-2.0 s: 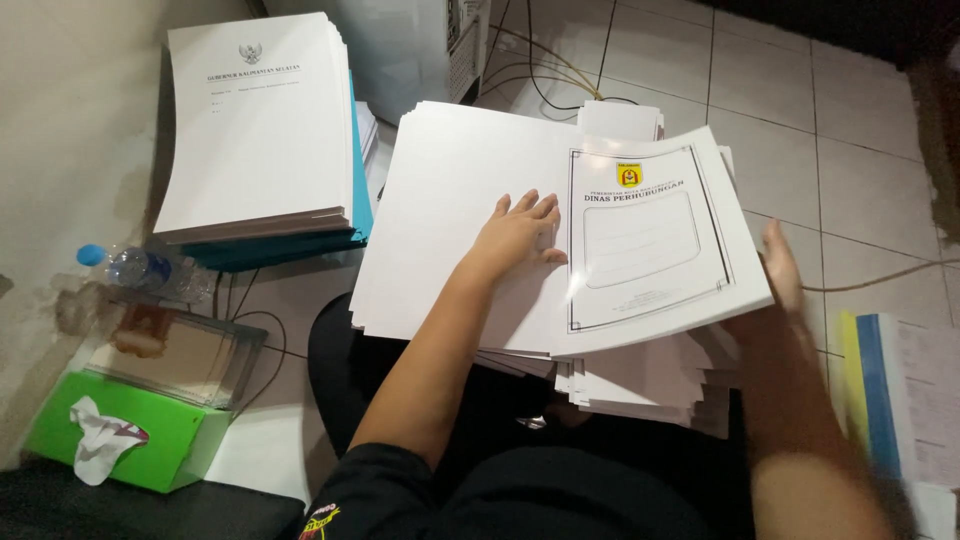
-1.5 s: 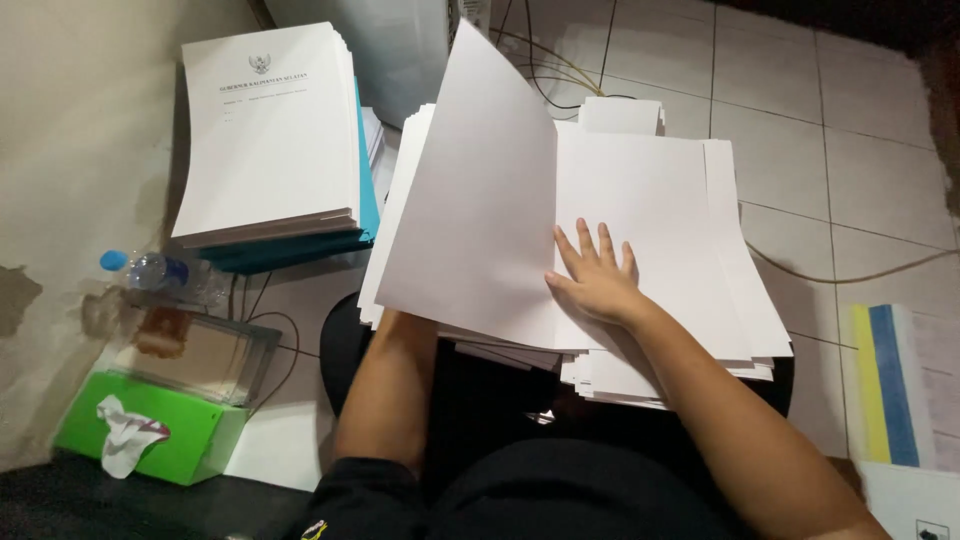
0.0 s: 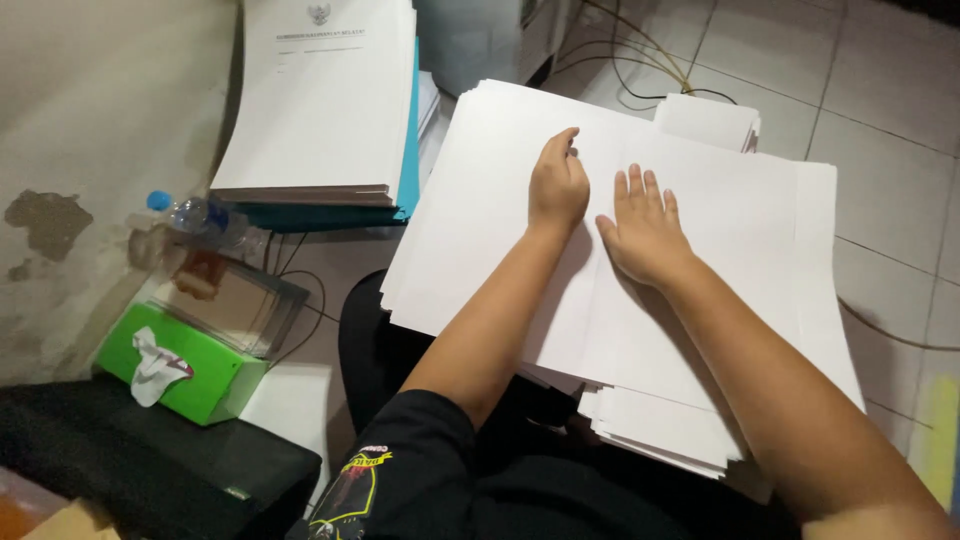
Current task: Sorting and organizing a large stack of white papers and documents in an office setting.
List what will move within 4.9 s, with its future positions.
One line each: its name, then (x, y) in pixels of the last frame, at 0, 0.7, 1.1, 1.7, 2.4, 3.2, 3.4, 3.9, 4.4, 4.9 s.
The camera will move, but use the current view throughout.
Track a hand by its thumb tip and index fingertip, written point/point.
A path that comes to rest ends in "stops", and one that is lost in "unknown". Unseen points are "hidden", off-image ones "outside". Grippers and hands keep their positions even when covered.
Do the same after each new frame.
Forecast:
white folder with black eagle emblem: (318, 90) (318, 90) (316, 90) (340, 148) (697, 268) (709, 285) (707, 283) (701, 280) (723, 250) (605, 249)
left hand: (565, 162)/(575, 131) (539, 155)/(549, 136) (390, 192)/(370, 169) (402, 213)/(399, 184) (705, 409)/(746, 349) (609, 276)/(616, 217) (608, 275)/(617, 219) (605, 274)/(611, 224) (609, 262)/(617, 221) (366, 155)/(440, 105)
right hand: (598, 219)/(619, 184) (582, 271)/(602, 230) (578, 271)/(599, 231) (579, 273)/(601, 233) (794, 340)/(753, 310) (800, 348)/(810, 301) (798, 350)/(828, 316) (783, 343)/(829, 307) (704, 263)/(701, 234) (587, 290)/(598, 248)

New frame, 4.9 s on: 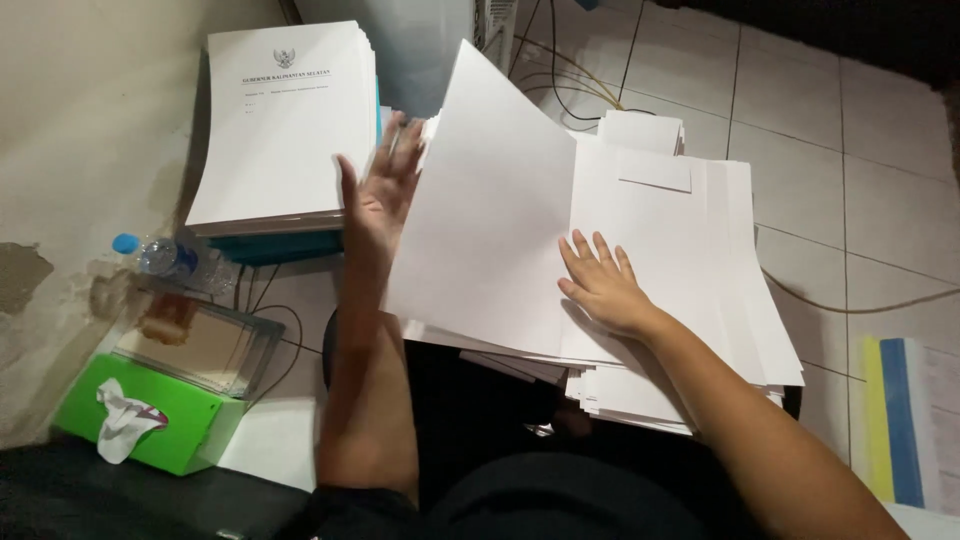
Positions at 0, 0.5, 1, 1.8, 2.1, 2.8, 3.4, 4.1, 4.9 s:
left hand: (357, 161)/(414, 119) (546, 242)/(536, 210) (539, 241)/(533, 211) (569, 251)/(548, 211) (572, 246)/(547, 212) (569, 244)/(545, 209) (567, 239)/(545, 210) (562, 237)/(541, 205) (558, 242)/(538, 209)
right hand: (558, 281)/(562, 244) (558, 274)/(561, 239) (555, 174)/(567, 148) (660, 325)/(667, 346) (651, 363)/(663, 416) (609, 189)/(638, 165) (641, 205)/(657, 180) (733, 375)/(724, 327) (726, 338)/(735, 314)

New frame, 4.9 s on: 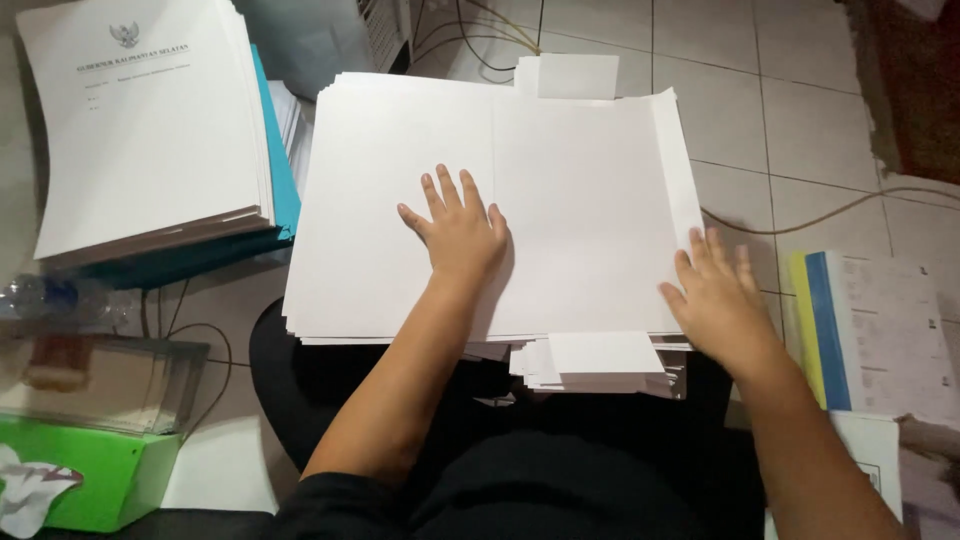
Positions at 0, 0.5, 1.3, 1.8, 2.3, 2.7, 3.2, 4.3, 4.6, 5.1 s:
white folder with black eagle emblem: (142, 117) (142, 117) (142, 117) (142, 117) (142, 117) (142, 117) (142, 117) (199, 159) (241, 165) (608, 218)
left hand: (490, 211)/(464, 178) (491, 208)/(464, 175) (493, 204)/(466, 173) (496, 202)/(466, 168) (494, 201)/(468, 170) (492, 203)/(467, 172) (382, 193)/(402, 173) (330, 271)/(295, 199) (315, 206)/(323, 173) (537, 242)/(533, 208)
right hand: (669, 284)/(676, 258) (602, 129)/(625, 105) (586, 392)/(572, 292) (590, 140)/(647, 119) (561, 161)/(598, 128) (538, 361)/(547, 298) (444, 220)/(458, 179) (433, 214)/(448, 178) (451, 196)/(429, 185) (674, 260)/(672, 227)

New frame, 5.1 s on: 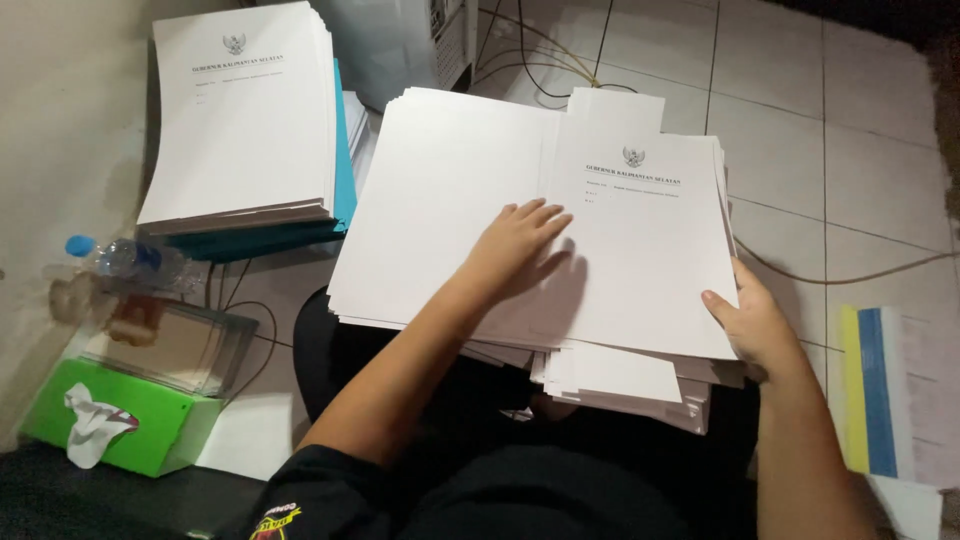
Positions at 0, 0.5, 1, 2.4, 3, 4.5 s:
white folder with black eagle emblem: (642, 243) (630, 244) (624, 242) (521, 219) (548, 231) (540, 230)
left hand: (571, 259)/(571, 227) (548, 257)/(548, 210) (546, 257)/(543, 209) (386, 196)/(425, 151) (545, 195)/(549, 168) (575, 225)/(557, 174)
right hand: (706, 292)/(708, 259) (709, 294)/(732, 259) (708, 294)/(730, 254) (526, 281)/(530, 239) (535, 287)/(537, 247) (656, 214)/(693, 191)

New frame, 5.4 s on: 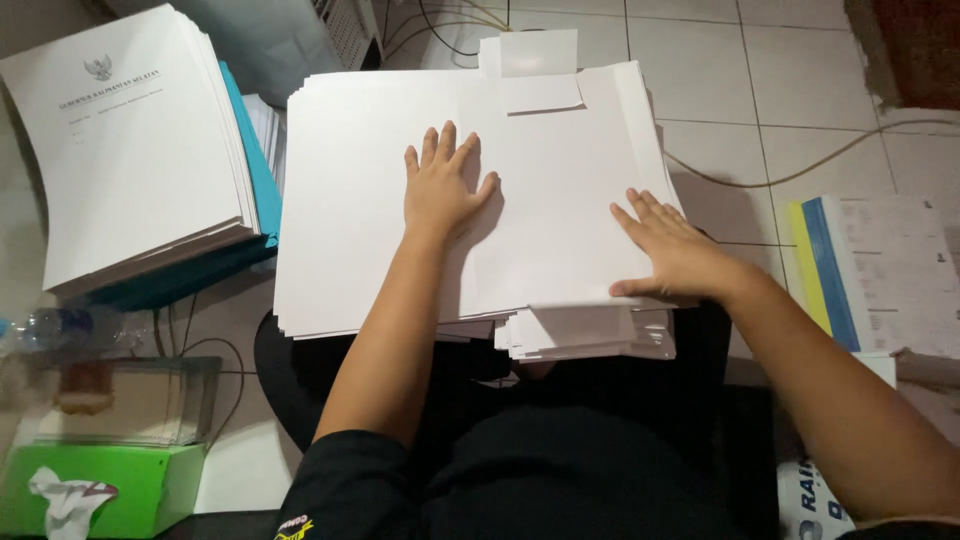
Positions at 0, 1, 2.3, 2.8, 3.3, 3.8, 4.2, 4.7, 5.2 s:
white folder with black eagle emblem: (473, 198) (473, 204) (482, 195) (481, 205) (475, 190) (373, 197) stops
white folder with black eagle emblem: (123, 143) (123, 143) (123, 143) (123, 143) (123, 143) (123, 143) (124, 145) (139, 159) (206, 176)
left hand: (494, 177)/(475, 139) (485, 174)/(471, 140) (497, 234)/(478, 199) (487, 103)/(464, 71) (501, 280)/(493, 241) (280, 198)/(274, 180) (239, 219)/(207, 186) (230, 199)/(232, 202) (270, 213)/(271, 169)
right hand: (608, 297)/(610, 210) (501, 109)/(524, 78) (581, 191)/(615, 155) (585, 189)/(618, 147) (574, 191)/(609, 156) (394, 245)/(408, 192) (398, 243)/(409, 192) (398, 243)/(407, 192) (408, 220)/(398, 199)

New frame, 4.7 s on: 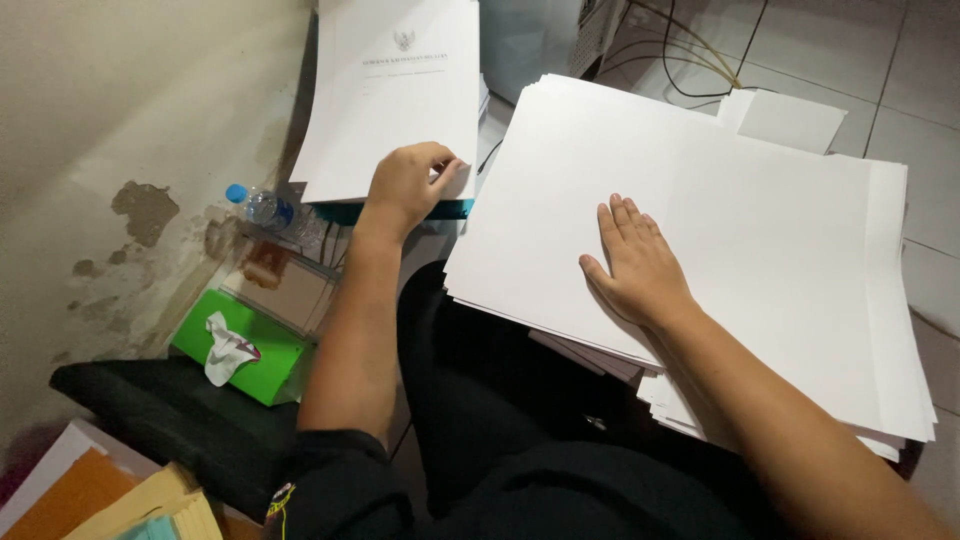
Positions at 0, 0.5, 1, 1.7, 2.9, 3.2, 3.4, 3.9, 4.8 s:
white folder with black eagle emblem: (393, 105) (439, 137) (780, 278) (773, 273) (774, 271) (779, 253) (777, 222) (665, 234) (657, 244)
left hand: (459, 165)/(457, 168) (489, 190)/(510, 153) (734, 314)/(744, 273) (674, 274)/(676, 231) (667, 276)/(670, 231) (665, 266)/(674, 227) (653, 245)/(676, 220) (505, 168)/(516, 140) (702, 187)/(693, 172)
right hand: (580, 257)/(603, 211) (610, 242)/(597, 216) (865, 352)/(852, 325) (875, 350)/(908, 312) (880, 343)/(899, 297) (958, 282)/(887, 252) (772, 267)/(780, 219) (631, 274)/(653, 222) (696, 276)/(683, 239)

